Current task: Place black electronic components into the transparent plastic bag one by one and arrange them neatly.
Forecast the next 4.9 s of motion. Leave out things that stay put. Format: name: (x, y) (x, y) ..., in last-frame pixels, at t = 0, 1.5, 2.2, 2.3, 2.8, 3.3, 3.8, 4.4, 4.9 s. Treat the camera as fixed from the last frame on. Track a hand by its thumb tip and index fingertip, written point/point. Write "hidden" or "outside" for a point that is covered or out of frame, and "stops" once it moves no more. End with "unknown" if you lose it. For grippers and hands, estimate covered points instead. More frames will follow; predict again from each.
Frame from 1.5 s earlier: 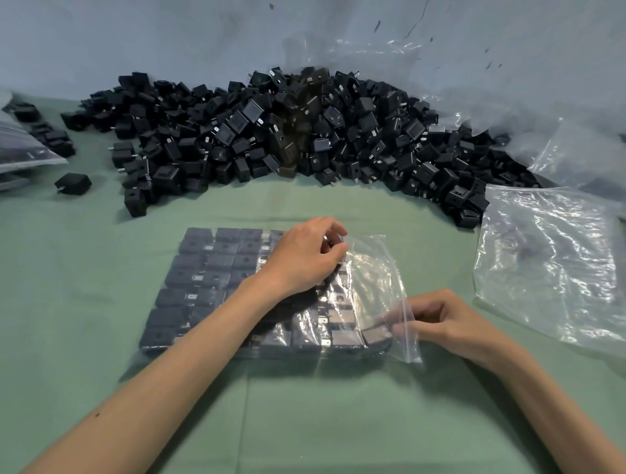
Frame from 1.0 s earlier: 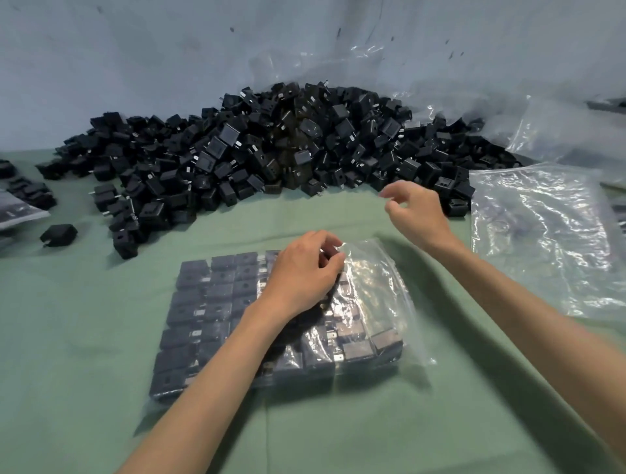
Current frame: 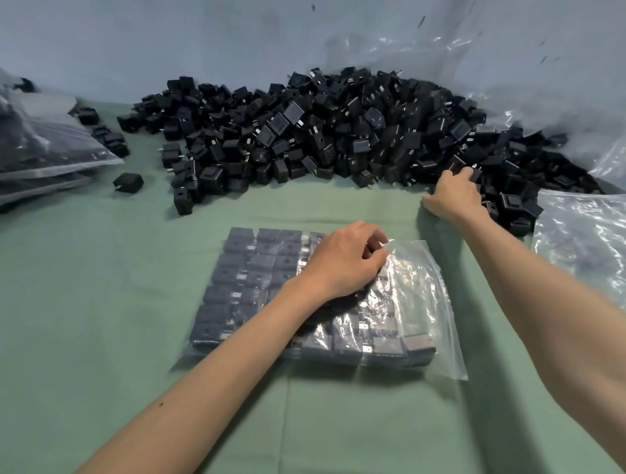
black charger plug: (452, 181) (409, 321) stops
black charger plug: hidden (488, 215) (488, 215) (488, 215) (485, 207) (458, 227) (452, 289) (414, 302) (412, 306)
black charger plug: hidden (467, 207) (467, 207) (467, 207) (467, 207) (445, 213) stops
left hand: (387, 246)/(386, 240) (386, 247)/(385, 243) (386, 246)/(385, 243) (386, 246)/(385, 243) (387, 247)/(386, 244) (386, 247)/(386, 243) (387, 249)/(385, 246) (390, 251)/(387, 246) (416, 288)/(396, 250)
right hand: (433, 198)/(446, 190) (414, 325)/(404, 312) (439, 345)/(419, 319) (435, 333)/(423, 323) (475, 211)/(483, 192) (439, 223)/(453, 202) (420, 298)/(414, 286) (418, 307)/(408, 293) (435, 301)/(417, 292)

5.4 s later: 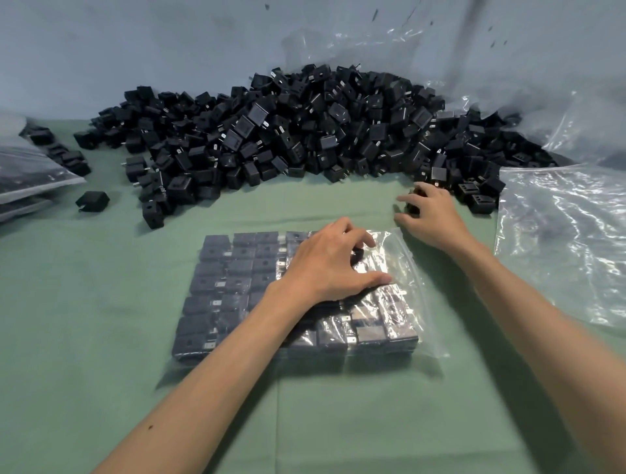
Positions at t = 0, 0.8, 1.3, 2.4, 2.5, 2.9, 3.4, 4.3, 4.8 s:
black charger plug: (414, 207) (406, 269) (385, 276) stops
black charger plug: (437, 198) (437, 198) (437, 198) (430, 203) (435, 204) (433, 234) (406, 270) (392, 259) (390, 258)
left hand: (394, 275)/(375, 243) (395, 280)/(377, 229) (376, 248)/(372, 229) (387, 266)/(374, 234) stops
right hand: (399, 212)/(398, 199) (401, 285)/(388, 253) (389, 275)/(383, 259) (422, 208)/(419, 196) (426, 209)/(429, 194) (418, 236)/(417, 233) (386, 281)/(384, 238) (389, 270)/(387, 250) (393, 265)/(392, 249)

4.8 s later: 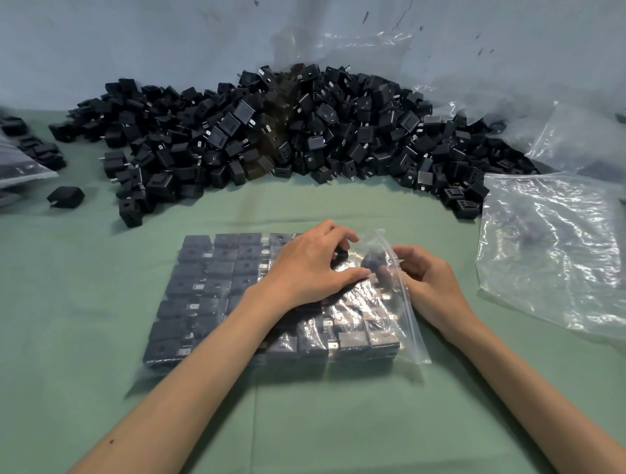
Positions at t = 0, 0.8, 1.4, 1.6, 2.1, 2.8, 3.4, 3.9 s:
black charger plug: (467, 209) (467, 209) (467, 209) (463, 206) (457, 199) (399, 247) (392, 245) (405, 258)
left hand: (372, 269)/(359, 237) (371, 270)/(360, 237) (371, 271)/(357, 261) (371, 272)/(359, 261) (372, 271)/(360, 259) (372, 270)/(359, 260) (372, 271)/(357, 256) (372, 271)/(358, 248)
right hand: (377, 269)/(377, 252) (384, 264)/(380, 257) (411, 260)/(390, 252) (423, 215)/(419, 198) (432, 217)/(447, 207) (384, 239)/(383, 236) (385, 254)/(372, 238) (387, 273)/(378, 258)

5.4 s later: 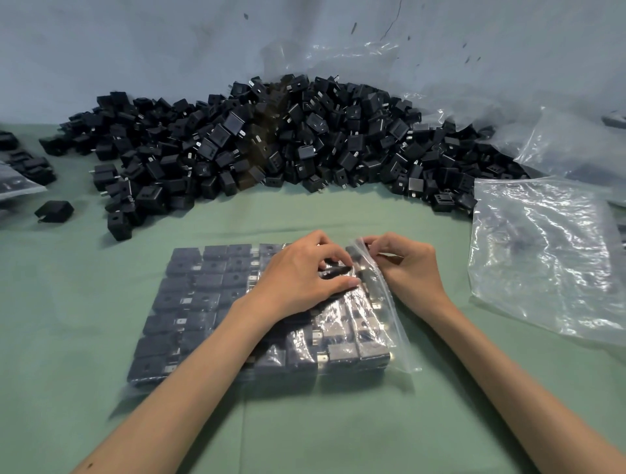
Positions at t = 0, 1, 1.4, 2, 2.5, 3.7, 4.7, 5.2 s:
black charger plug: (360, 260) (357, 264) hidden hidden hidden hidden (345, 259) (345, 259)
black charger plug: (443, 201) (443, 201) (439, 200) (395, 244) (393, 268) (366, 249) stops
left hand: (360, 280)/(352, 265) (362, 275)/(354, 252) (361, 274)/(352, 250) (361, 275)/(352, 249) (360, 274)/(350, 246) (359, 272)/(352, 248) (362, 230)/(348, 254) (361, 235)/(353, 248)
right hand: (363, 260)/(366, 256) (386, 266)/(357, 260) (419, 223)/(417, 212) (376, 230)/(382, 242) (384, 288)/(366, 269) (364, 248)/(362, 238) (363, 253)/(366, 244) (365, 253)/(368, 249)

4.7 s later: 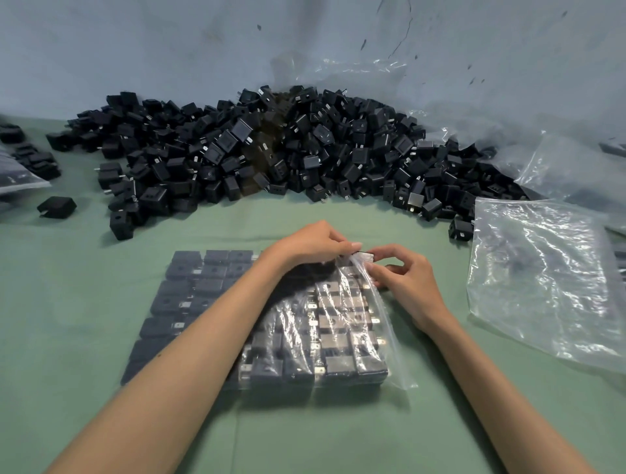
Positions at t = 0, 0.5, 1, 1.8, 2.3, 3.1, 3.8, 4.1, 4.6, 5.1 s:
clear zip bag of chargers: (266, 319) (267, 320) (266, 322) (262, 321) (260, 321) (259, 321) (251, 322) (254, 322) stops
black charger plug: (363, 259) (363, 260) (363, 259) (362, 255) (356, 260) (358, 262) (344, 260) (339, 260) stops
black charger plug: (461, 230) (461, 230) (461, 230) (461, 230) (461, 230) (461, 230) (461, 230) (461, 230) (411, 235) (387, 289)
left hand: (364, 243)/(349, 266) (362, 248)/(353, 260) (350, 254)/(347, 258) (373, 244)/(370, 249) (362, 241)/(352, 257) (363, 244)/(352, 262) (359, 245)/(350, 261) (346, 266)/(340, 236) (337, 279)/(334, 246) (338, 283)/(333, 256)
right hand: (364, 265)/(366, 257) (365, 266)/(369, 262) (365, 267)/(367, 257) (372, 261)/(373, 248) (367, 258)/(358, 252) (354, 256)/(365, 287) (353, 269)/(357, 292) (418, 234)/(411, 224) (403, 238)/(401, 230) (362, 305)/(358, 294)

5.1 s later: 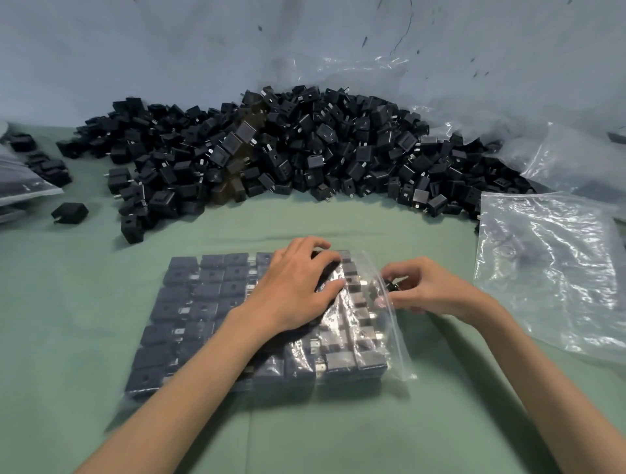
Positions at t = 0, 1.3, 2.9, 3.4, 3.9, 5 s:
clear zip bag of chargers: (267, 323) (265, 323) (264, 321) (263, 324) (268, 313) (319, 358)
black charger plug: (370, 363) (370, 363) (370, 363) (371, 356) (372, 350) hidden
black charger plug: (393, 286) hidden hidden hidden (262, 305) (330, 322)
left hand: (345, 281)/(339, 254) (375, 265)/(364, 279) (378, 268)/(361, 294) (392, 281)/(375, 302) (368, 257)/(357, 287) (277, 230)/(283, 259)
right hand: (369, 303)/(365, 291) (365, 310)/(355, 296) (353, 327)/(346, 342) unknown

